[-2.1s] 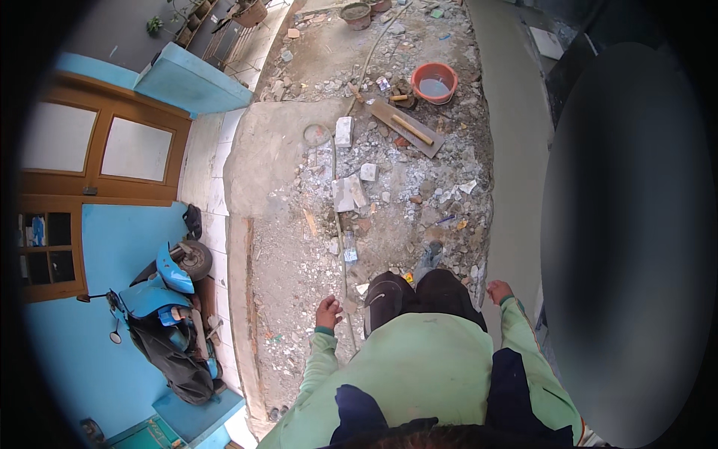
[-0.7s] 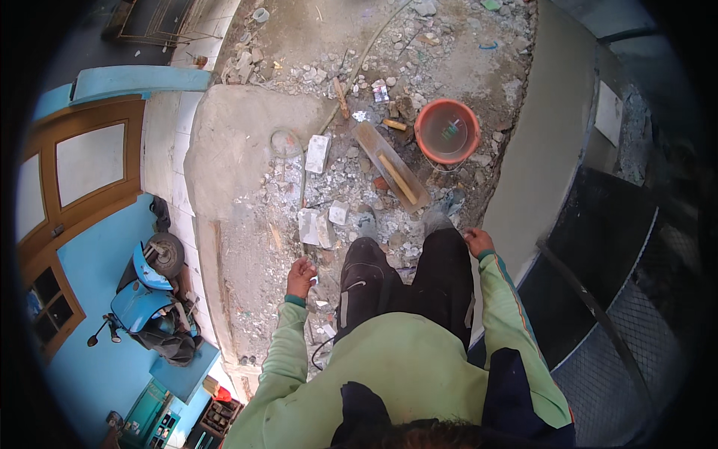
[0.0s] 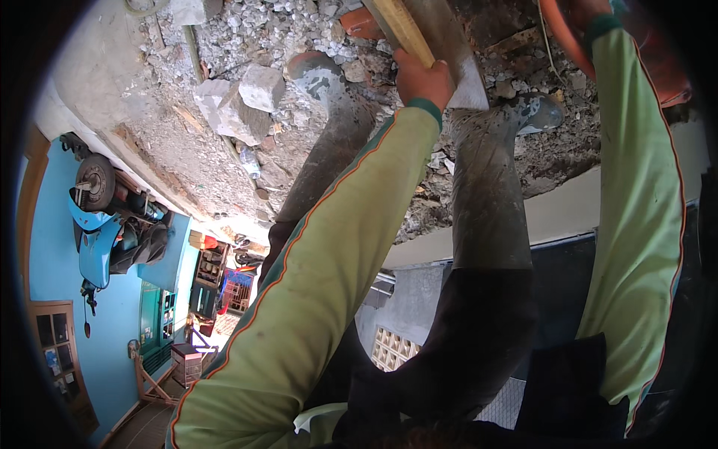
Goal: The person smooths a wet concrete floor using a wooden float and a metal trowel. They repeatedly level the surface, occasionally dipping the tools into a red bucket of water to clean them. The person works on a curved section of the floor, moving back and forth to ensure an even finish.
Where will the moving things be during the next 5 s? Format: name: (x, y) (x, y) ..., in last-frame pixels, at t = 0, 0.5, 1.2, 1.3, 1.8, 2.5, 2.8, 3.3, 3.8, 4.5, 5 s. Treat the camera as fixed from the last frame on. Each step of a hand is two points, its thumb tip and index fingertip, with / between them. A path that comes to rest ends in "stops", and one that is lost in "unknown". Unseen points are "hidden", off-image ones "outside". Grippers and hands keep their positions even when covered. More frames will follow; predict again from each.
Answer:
wooden float with handle: (417, 28) (298, 185) (217, 114) (224, 114) (179, 72) (218, 101) (187, 63) hidden (200, 35) outside outside
left hand: (440, 63)/(404, 51) (272, 297)/(281, 205) (96, 251)/(112, 205) (101, 264)/(101, 222) (89, 313)/(86, 203) (92, 227)/(89, 196) (40, 237)/(51, 184) unknown
right hand: outside outside/(195, 429) unknown

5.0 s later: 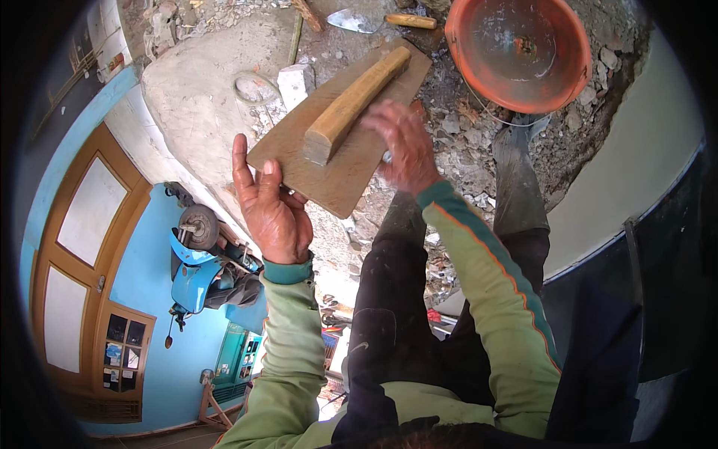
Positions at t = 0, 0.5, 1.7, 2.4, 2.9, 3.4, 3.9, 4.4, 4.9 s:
wooden float with handle: (346, 121) (382, 130) (301, 231) (293, 152) (378, 176) (333, 160) (349, 143) (316, 238) (364, 176)
left hand: (272, 163)/(242, 141) (342, 221)/(324, 173) (248, 342)/(233, 311) (230, 206)/(231, 186) (363, 264)/(364, 240) (254, 212)/(273, 180) (282, 189)/(296, 166) (292, 299)/(293, 278) (335, 271)/(348, 251)
right hand: (367, 149)/(369, 121) (495, 47)/(488, 52) (387, 107)/(400, 94) (373, 174)/(390, 167) (389, 194)/(389, 201) (483, 53)/(476, 69) (280, 213)/(281, 169) (305, 204)/(319, 164) (423, 125)/(423, 118)

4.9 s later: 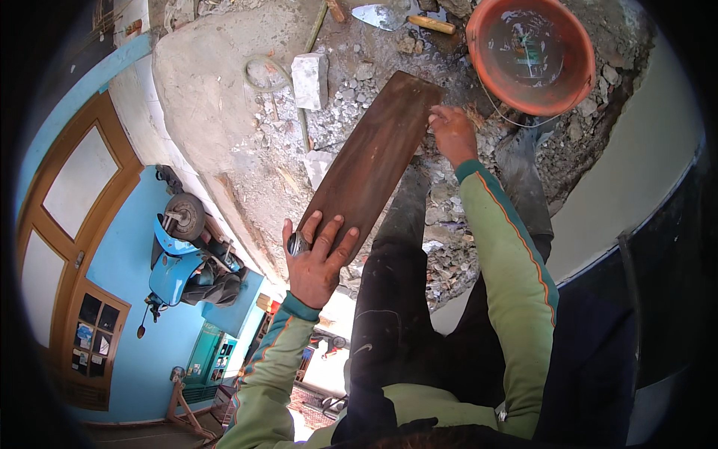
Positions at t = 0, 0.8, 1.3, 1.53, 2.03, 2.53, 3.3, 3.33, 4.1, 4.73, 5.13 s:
wooden float with handle: (376, 157) (382, 138) (304, 241) (289, 290) (259, 249) (266, 237) (288, 224) (293, 222) (402, 259) (380, 361) (380, 371)
left hand: (336, 254)/(353, 231) (340, 206)/(318, 194) (274, 339)/(271, 297) (259, 390)/(245, 353) (260, 292)/(258, 272) (253, 249)/(253, 239) (258, 234)/(256, 218) (262, 233)/(261, 217) (382, 264)/(394, 238) (377, 372)/(384, 362) (374, 382)/(380, 371)
right hand: (436, 117)/(437, 111) (361, 205)/(358, 188) (332, 158)/(343, 123) (349, 114)/(375, 93) (222, 315)/(220, 285) (440, 291)/(455, 275) (369, 319)/(367, 316) (365, 318)/(363, 315) (314, 307)/(312, 297) (331, 301)/(331, 293) (337, 302)/(340, 298)

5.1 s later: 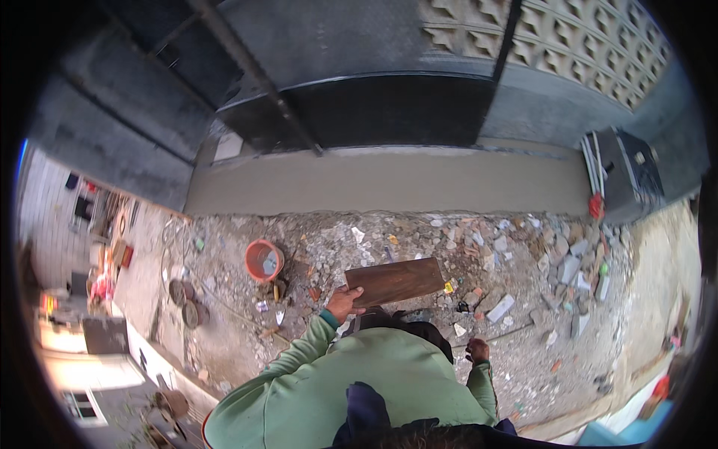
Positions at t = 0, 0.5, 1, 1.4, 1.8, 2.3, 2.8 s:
wooden float with handle: (395, 282) (300, 299) (263, 302) (245, 308) (229, 294) (194, 254) (167, 184)
left hand: (359, 288)/(360, 285) (299, 314)/(300, 309) (260, 317)/(262, 318) (242, 326)/(244, 323) (222, 309)/(225, 307) (185, 268)/(188, 267) (156, 195)/(157, 197)
right hand: (469, 341)/(467, 339) (476, 310)/(476, 310) (422, 265)/(423, 269) (355, 202)/(356, 205) (299, 164)/(303, 164) (263, 167)/(269, 170) (249, 165)/(254, 168)

